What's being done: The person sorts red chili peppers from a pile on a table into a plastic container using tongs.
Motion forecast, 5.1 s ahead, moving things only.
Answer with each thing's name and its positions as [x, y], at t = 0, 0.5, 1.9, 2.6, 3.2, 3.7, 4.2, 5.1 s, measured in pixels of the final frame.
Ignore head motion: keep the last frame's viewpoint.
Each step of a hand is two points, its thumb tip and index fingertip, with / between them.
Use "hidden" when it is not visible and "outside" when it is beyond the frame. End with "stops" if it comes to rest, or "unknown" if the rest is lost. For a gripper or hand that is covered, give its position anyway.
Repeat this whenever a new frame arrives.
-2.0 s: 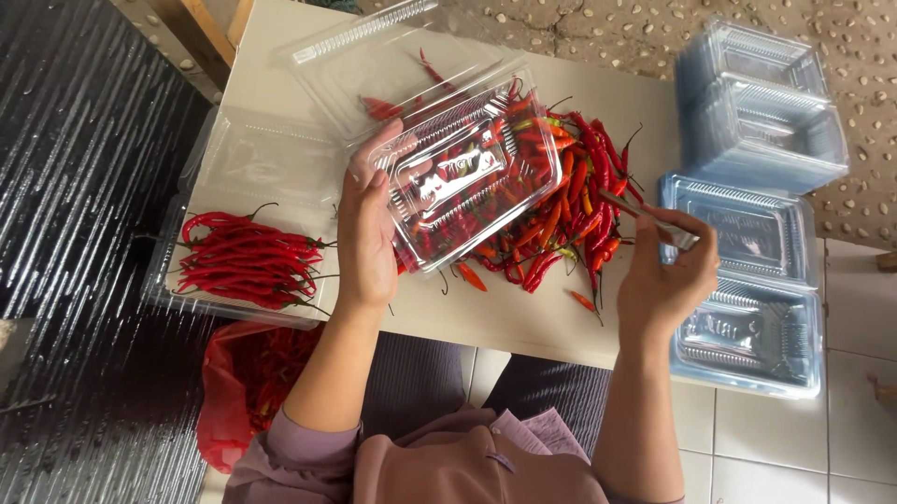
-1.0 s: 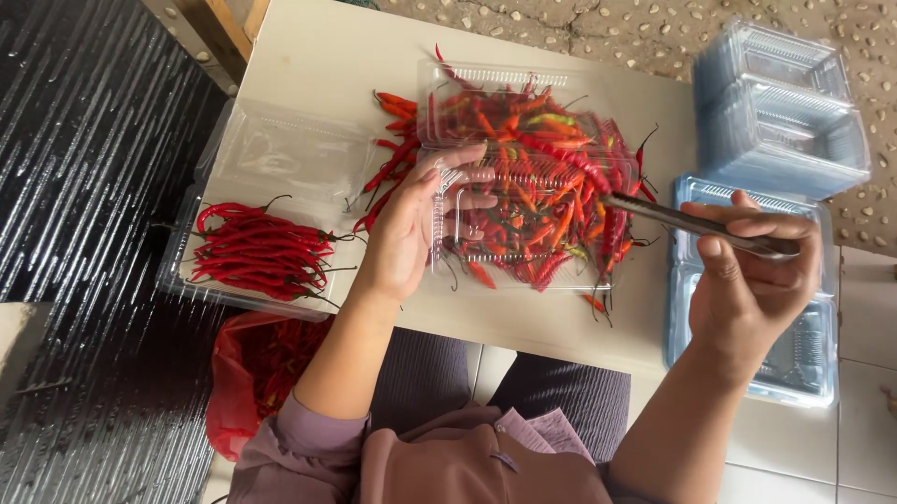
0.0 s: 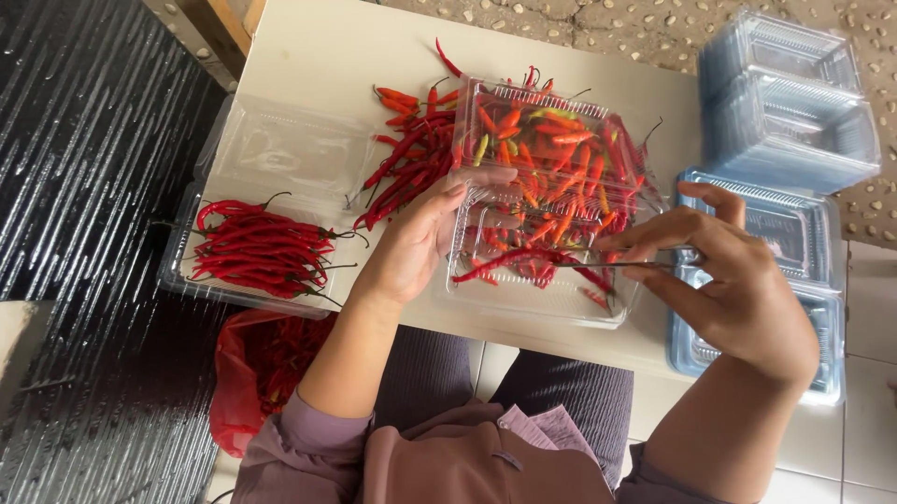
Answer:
clear plastic clamshell container: [547, 207] [535, 187] [467, 131] [522, 148] [521, 161] [520, 163] [524, 155] [477, 58]
metal tongs: [638, 259] [664, 247] [729, 220] [621, 220] [611, 237] [613, 247] [621, 244] [708, 211]
long red chili pepper: [530, 255] [542, 239] [498, 170] [531, 197] [516, 217] [509, 222] [515, 215] [498, 97]
long red chili pepper: hidden hidden [668, 174] [539, 202] [526, 224] [520, 230] [526, 224] [526, 95]
left hand: [462, 189]/[507, 178] [443, 170]/[485, 149] [381, 152]/[411, 114] [456, 184]/[480, 138] [442, 181]/[478, 149] [431, 173]/[472, 144] [437, 170]/[473, 138] [376, 75]/[404, 36]
right hand: [630, 271]/[634, 257] [638, 256]/[659, 240] [740, 221]/[759, 233] [630, 215]/[650, 217] [603, 247]/[610, 248] [601, 254]/[609, 254] [604, 248]/[622, 249] [702, 222]/[735, 214]

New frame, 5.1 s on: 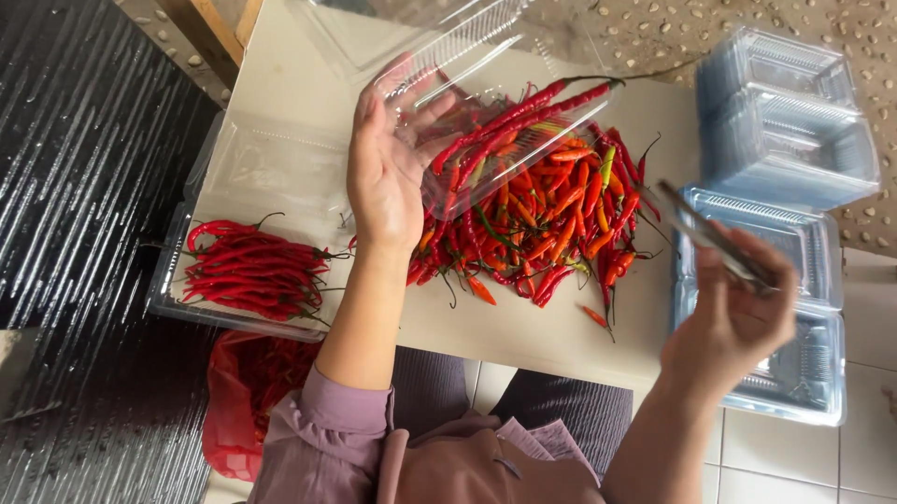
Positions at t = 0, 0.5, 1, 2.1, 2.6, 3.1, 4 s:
clear plastic clamshell container: [476, 84] [434, 78] [370, 87] [371, 93] [400, 94] [412, 88] [438, 74]
metal tongs: [712, 238] [499, 283] [474, 249] hidden [607, 227] [577, 231] [522, 240]
long red chili pepper: [498, 123] [467, 101] [407, 97] [415, 111] [443, 120] [455, 120] [472, 107]
long red chili pepper: [527, 122] [490, 99] [433, 90] [437, 111] [465, 119] [478, 119] [495, 106]
left hand: [372, 103]/[401, 62] [331, 124]/[338, 69] [258, 127]/[268, 68] [275, 132]/[290, 76] [315, 137]/[330, 84] [333, 134]/[345, 81] [342, 111]/[363, 67]
right hand: [706, 249]/[740, 242] [473, 273]/[480, 267] [467, 236]/[472, 235] [469, 244]/[469, 241] [611, 233]/[616, 231] [506, 239]/[513, 242] [524, 238]/[534, 236]

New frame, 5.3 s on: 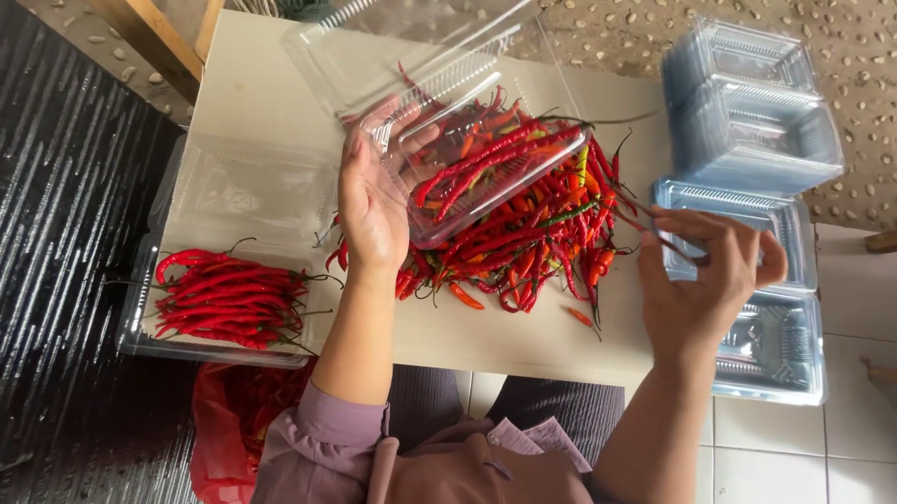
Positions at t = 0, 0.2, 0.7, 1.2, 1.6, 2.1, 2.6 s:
metal tongs: [659, 227] [634, 231] [696, 192] [712, 233] [611, 273] [573, 266] [663, 259]
long red chili pepper: [499, 241] [499, 241] [499, 241] [499, 241] [499, 241] [485, 234] [560, 211]
right hand: [650, 232]/[665, 231] [611, 221]/[621, 223] [691, 194]/[701, 191] [711, 233]/[743, 239] [606, 273]/[625, 270] [569, 269]/[578, 276] [666, 261]/[693, 276]

